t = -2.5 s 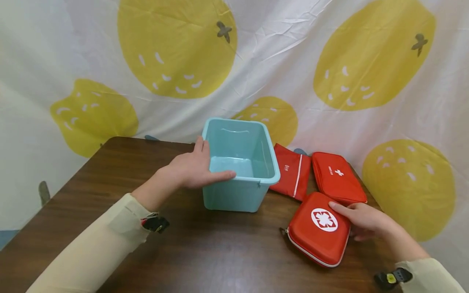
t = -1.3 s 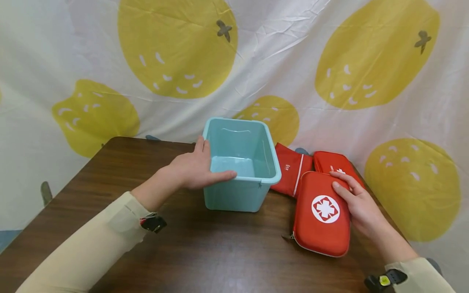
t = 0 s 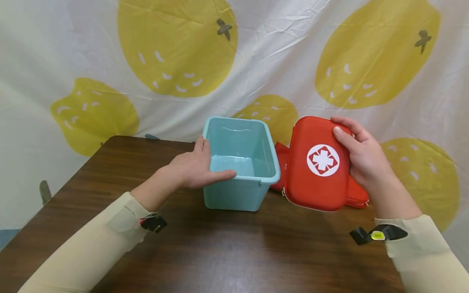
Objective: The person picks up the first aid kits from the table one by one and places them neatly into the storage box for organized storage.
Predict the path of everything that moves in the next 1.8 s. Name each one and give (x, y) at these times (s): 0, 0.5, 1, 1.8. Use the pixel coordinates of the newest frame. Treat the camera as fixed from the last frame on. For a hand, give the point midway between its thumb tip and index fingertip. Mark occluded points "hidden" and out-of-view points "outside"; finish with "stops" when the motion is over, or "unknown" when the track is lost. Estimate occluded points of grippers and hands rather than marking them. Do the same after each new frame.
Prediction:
red hard-shell first aid case with round white emblem: (320, 163) (305, 148) (282, 134) (257, 118)
right hand: (329, 125) (313, 111) (292, 100) (269, 87)

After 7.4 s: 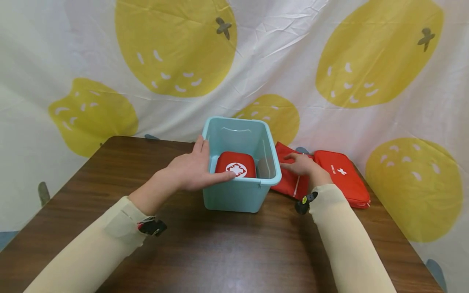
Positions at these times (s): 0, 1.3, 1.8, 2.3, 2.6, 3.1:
flat red pouch with white stripe: (291, 173) (290, 184) (292, 191) (293, 196) (294, 199) (294, 202)
right hand: (282, 161) (281, 178) (281, 185) (280, 191) stops

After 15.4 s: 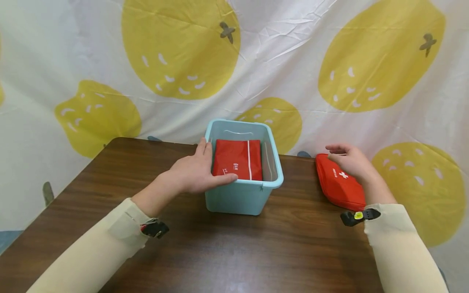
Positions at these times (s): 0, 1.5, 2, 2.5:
soft red zippered first aid bag with white cross: (342, 181) (339, 184) (330, 186) (320, 188)
right hand: (324, 151) (328, 179) (319, 183) (310, 186)

